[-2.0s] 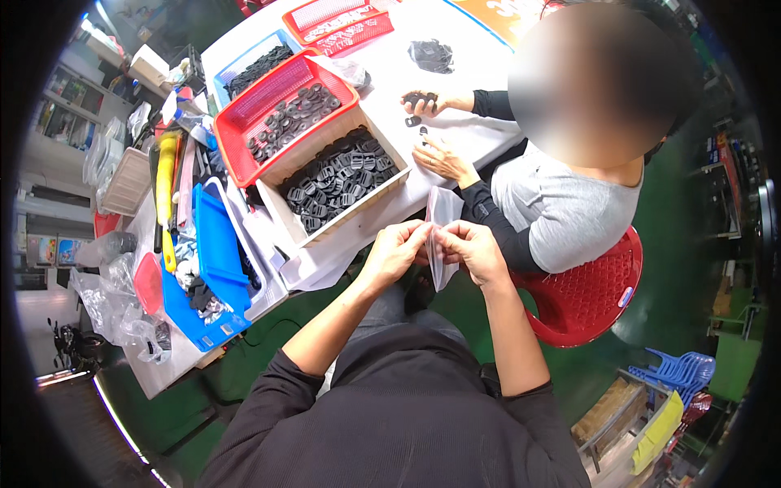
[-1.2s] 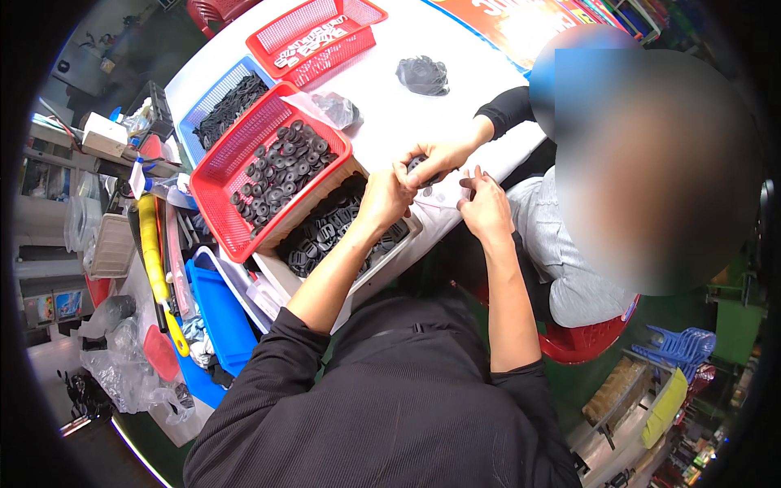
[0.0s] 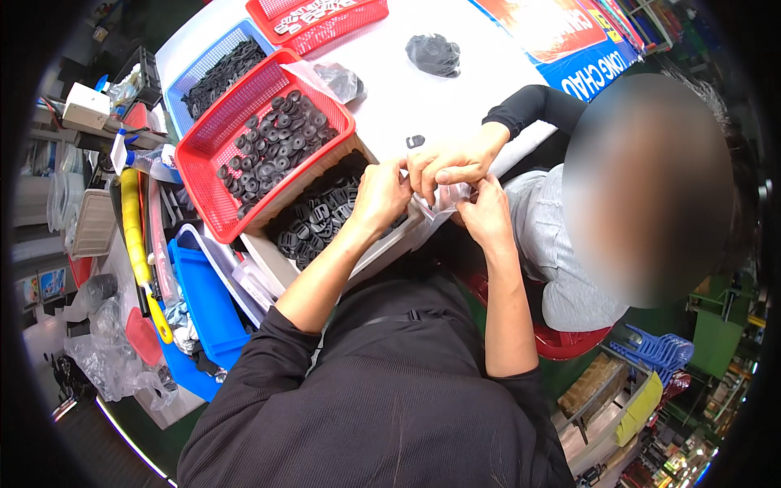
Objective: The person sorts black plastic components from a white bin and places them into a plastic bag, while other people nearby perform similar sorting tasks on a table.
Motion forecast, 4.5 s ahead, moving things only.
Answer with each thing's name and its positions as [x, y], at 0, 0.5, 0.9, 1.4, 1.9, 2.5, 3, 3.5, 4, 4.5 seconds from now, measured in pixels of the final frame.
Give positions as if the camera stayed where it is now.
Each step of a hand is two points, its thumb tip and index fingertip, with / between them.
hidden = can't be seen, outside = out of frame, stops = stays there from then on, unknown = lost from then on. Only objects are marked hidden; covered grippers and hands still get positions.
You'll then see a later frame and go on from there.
clear zip bag with red seal strip: [439, 207] [438, 202] [440, 202] [436, 205] [439, 203] [442, 205] [440, 232] [448, 266] [436, 359] [403, 401]
left hand: [411, 176]/[414, 172] [414, 185]/[413, 179] [414, 186]/[415, 180] [410, 183]/[411, 177] [411, 185]/[412, 179] [415, 193]/[415, 182] [423, 210]/[422, 198] [427, 255]/[429, 239] [427, 372]/[417, 349] [399, 408]/[394, 407]
right hand: [462, 197]/[463, 175] [465, 209]/[461, 184] [468, 210]/[463, 183] [466, 204]/[461, 179] [466, 206]/[462, 183] [470, 213]/[466, 186] [462, 226]/[455, 208] [493, 259]/[502, 229] [438, 343]/[440, 331] [405, 401]/[405, 393]

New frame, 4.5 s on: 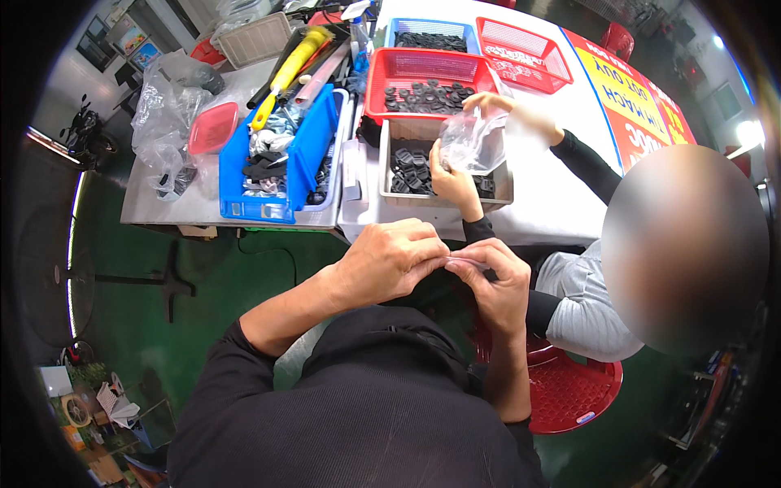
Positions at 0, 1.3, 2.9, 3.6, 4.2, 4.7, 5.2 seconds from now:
clear zip bag with red seal strip: [449, 260] [301, 280] [266, 203] [289, 154] [410, 132] [454, 167] [453, 172]
left hand: [441, 264]/[441, 256] [289, 289]/[283, 278] [232, 161]/[257, 184] [249, 113]/[272, 130] [262, 143]/[288, 145] [330, 166]/[343, 168] [383, 161]/[393, 163]
right hand: [448, 265]/[456, 255] [315, 297]/[326, 291] [308, 199]/[320, 195] [327, 156]/[353, 134] [427, 151]/[419, 148] [470, 195]/[470, 180] [467, 159]/[460, 149]

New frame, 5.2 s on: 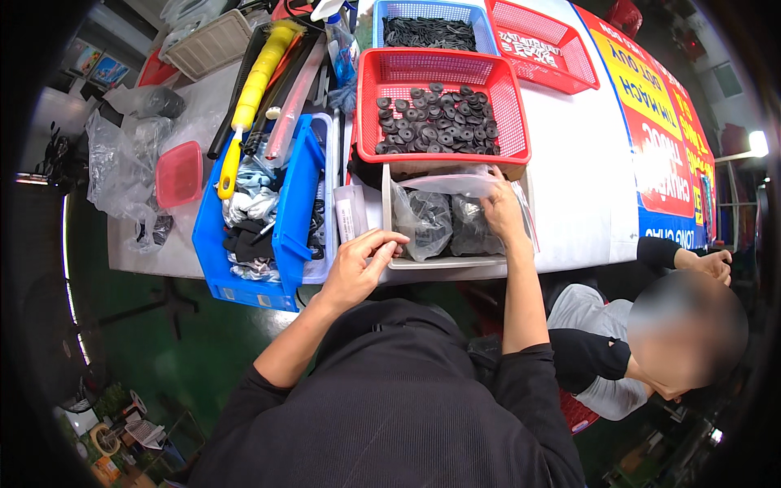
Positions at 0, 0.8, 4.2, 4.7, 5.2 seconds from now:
clear zip bag with red seal strip: [467, 212] [477, 199] hidden hidden hidden
left hand: [393, 246]/[404, 242] [437, 180]/[423, 148] [410, 406]/[413, 400] [405, 460]/[404, 456] [433, 389]/[433, 384]
right hand: [483, 196]/[475, 185] [500, 169]/[506, 162] unknown

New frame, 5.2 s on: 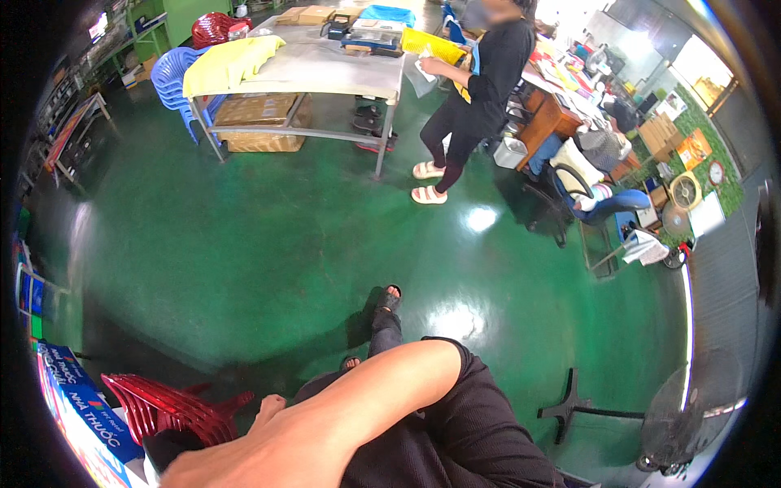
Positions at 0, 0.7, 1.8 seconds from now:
left hand: [286, 399]/[287, 399] [296, 225]/[298, 227] [376, 82]/[364, 80]

